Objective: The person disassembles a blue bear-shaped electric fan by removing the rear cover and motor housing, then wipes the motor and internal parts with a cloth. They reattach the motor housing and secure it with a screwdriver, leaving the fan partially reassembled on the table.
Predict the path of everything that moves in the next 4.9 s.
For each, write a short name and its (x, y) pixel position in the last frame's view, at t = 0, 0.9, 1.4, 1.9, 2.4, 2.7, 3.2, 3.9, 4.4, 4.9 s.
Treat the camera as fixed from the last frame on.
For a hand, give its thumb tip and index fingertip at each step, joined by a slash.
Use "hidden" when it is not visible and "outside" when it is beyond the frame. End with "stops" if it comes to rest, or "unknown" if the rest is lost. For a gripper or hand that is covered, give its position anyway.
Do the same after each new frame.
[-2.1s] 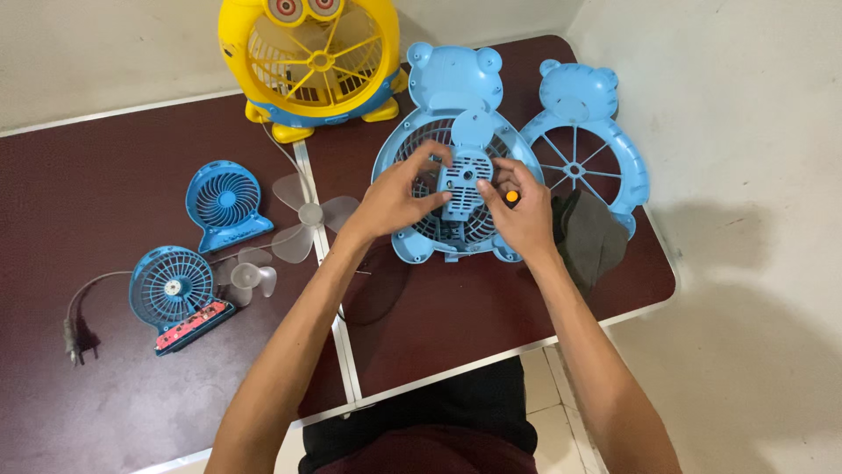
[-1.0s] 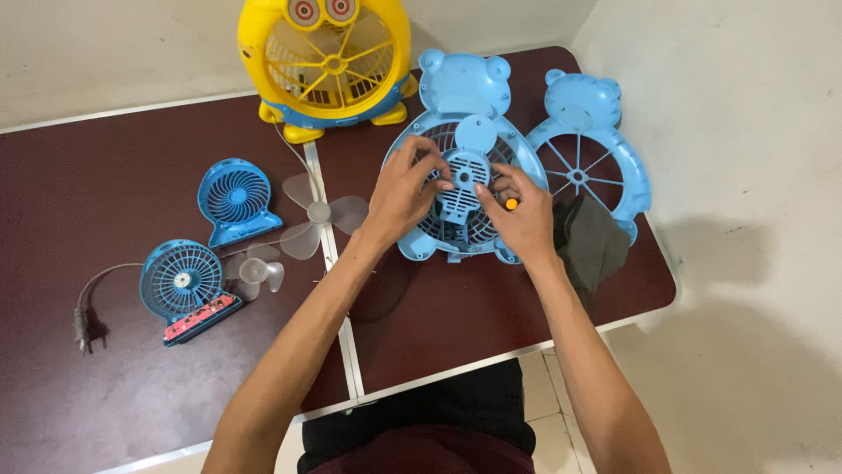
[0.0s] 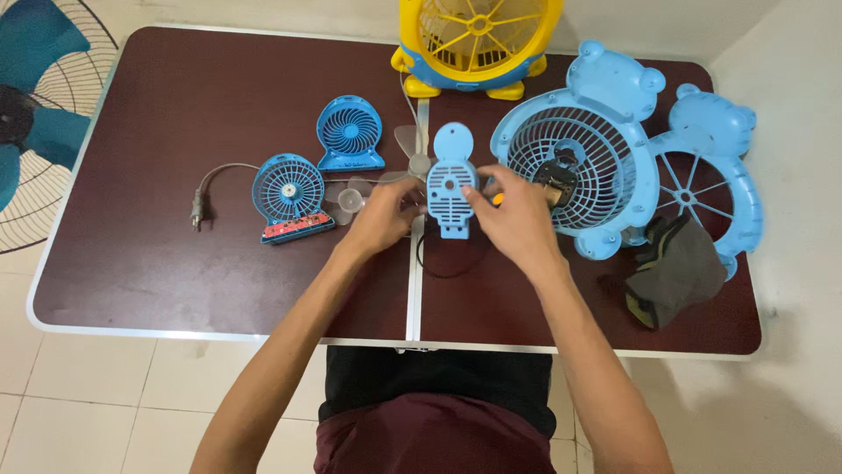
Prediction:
light blue slotted motor cover: (451, 183) (478, 177) (463, 174) (355, 191) (372, 216) (390, 229) (380, 227) (384, 226) (386, 233) (386, 233)
orange-handled screwdriver: (497, 199) (528, 195) (509, 198) (397, 201) (407, 221) (425, 234) (411, 229) (437, 219) (561, 210) (671, 233)
left hand: (423, 213)/(426, 197) (421, 224)/(438, 202) (401, 204)/(423, 158) (331, 237)/(325, 167) (350, 254)/(344, 194) (366, 263)/(365, 206) (361, 261)/(355, 207) (356, 251)/(365, 203) (447, 208)/(462, 179) (581, 216)/(603, 194)
right hand: (465, 190)/(478, 173) (489, 184)/(505, 174) (474, 180)/(488, 169) (360, 195)/(374, 177) (378, 216)/(391, 206) (397, 225)/(406, 217) (386, 222)/(393, 213) (409, 211)/(413, 201) (530, 194)/(529, 197) (666, 217)/(661, 192)

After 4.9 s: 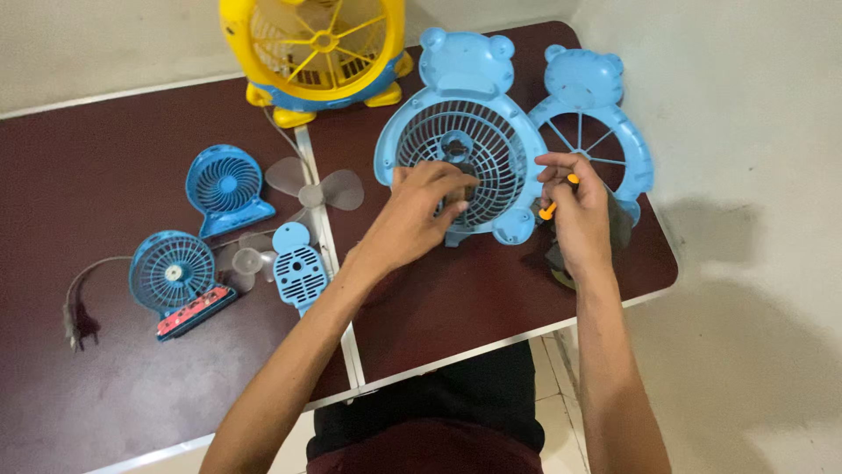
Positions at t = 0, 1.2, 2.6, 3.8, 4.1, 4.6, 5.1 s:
orange-handled screwdriver: (558, 199) (355, 249) (364, 248) (384, 259) stops
dark grey cloth: (610, 237) (610, 237) (610, 237) (574, 210) (571, 209) (538, 147) (491, 178)
left hand: (466, 208)/(479, 182) (316, 236)/(322, 210) (348, 240)/(357, 229) (560, 224)/(585, 202) (562, 220)/(588, 197) (470, 171)/(482, 147) (441, 178)/(447, 158)
right hand: (549, 186)/(537, 162) (353, 261)/(365, 244) (359, 259)/(378, 251) (559, 244)/(605, 193) (582, 236)/(600, 199) (560, 172)/(560, 138) (483, 189)/(488, 172)

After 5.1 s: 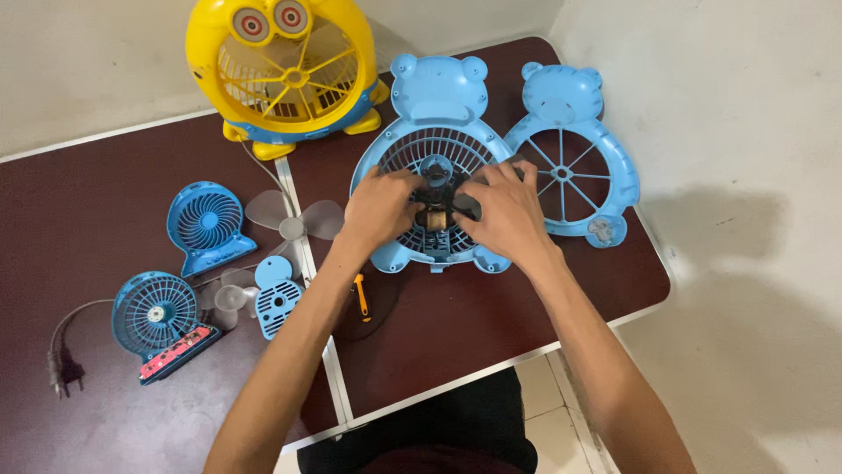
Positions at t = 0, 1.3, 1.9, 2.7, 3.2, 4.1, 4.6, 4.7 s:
left hand: (417, 209)/(422, 189) (422, 206)/(421, 185) (428, 210)/(430, 181) (435, 201)/(432, 190) (428, 194)/(426, 186) stops

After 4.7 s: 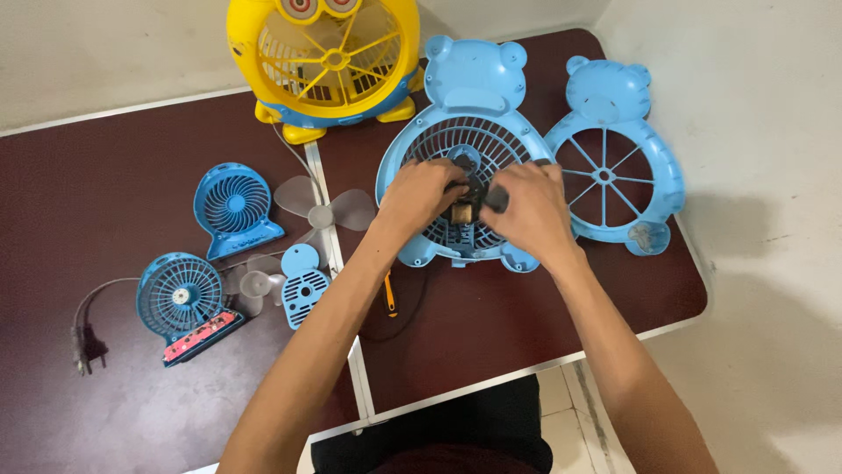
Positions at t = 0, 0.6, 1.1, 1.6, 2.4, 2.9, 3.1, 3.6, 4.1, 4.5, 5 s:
left hand: (465, 191)/(464, 182) (462, 196)/(466, 184) (460, 188)/(465, 183) (463, 189)/(463, 187) (456, 195)/(462, 188) (445, 194)/(449, 183) (450, 199)/(459, 180) (446, 192)/(450, 185) stops
right hand: (484, 213)/(495, 198) (484, 226)/(485, 214) (485, 227)/(489, 215) (482, 222)/(486, 211) (484, 216)/(492, 197) (487, 215)/(492, 200) (487, 217)/(492, 201) (481, 208)/(490, 194) (485, 212)/(490, 196) (483, 209)/(490, 195) (485, 221)/(492, 209)

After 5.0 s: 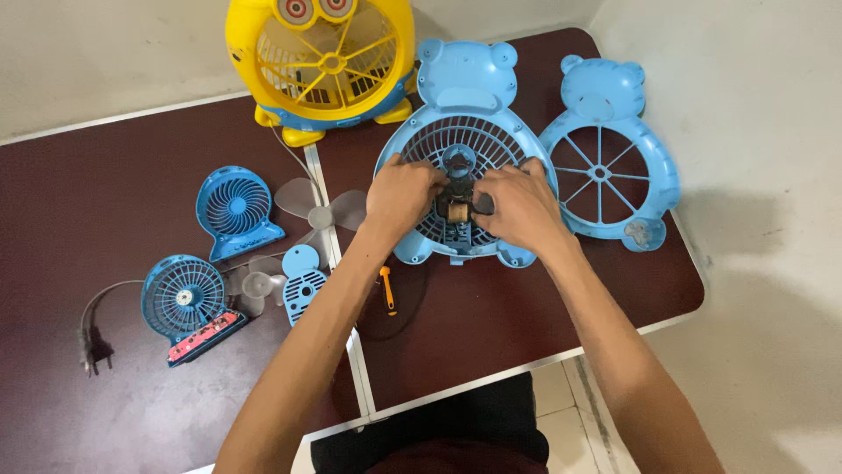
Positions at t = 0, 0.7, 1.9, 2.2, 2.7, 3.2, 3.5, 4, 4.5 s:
dark grey cloth: (483, 203) (483, 202) (496, 181) (487, 189) (485, 202) (484, 208) (485, 199) (484, 207) (482, 201)
left hand: (438, 189)/(443, 186) (436, 191)/(442, 186) (438, 194)/(442, 182) (437, 197)/(445, 171) (436, 196)/(440, 182) (434, 198)/(440, 187) (440, 203)/(439, 187) (441, 203)/(441, 186) (452, 208)/(441, 179)
right hand: (477, 221)/(483, 209) (477, 223)/(484, 210) (482, 178)/(492, 173) (473, 197)/(478, 185) (473, 213)/(477, 208) (476, 227)/(478, 217) (473, 209)/(479, 199) (476, 228)/(478, 217) (475, 211)/(477, 200)

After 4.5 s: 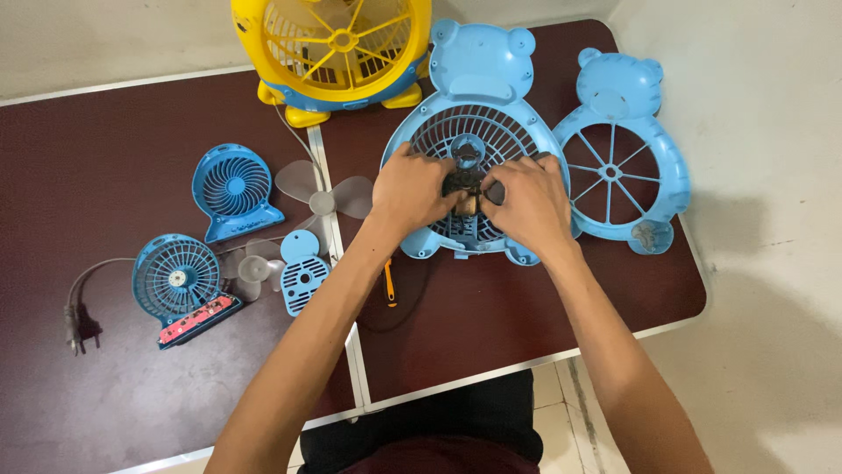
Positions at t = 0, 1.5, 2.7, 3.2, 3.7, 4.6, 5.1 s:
left hand: (461, 198)/(451, 168) (454, 194)/(454, 187) (432, 194)/(450, 167) (445, 181)/(459, 160) (440, 182)/(453, 169) (448, 197)/(453, 170) (451, 197)/(454, 170)
right hand: (485, 202)/(487, 191) (482, 213)/(487, 201) (483, 217)/(490, 210) (484, 208)/(490, 201) (487, 190)/(493, 184) stops

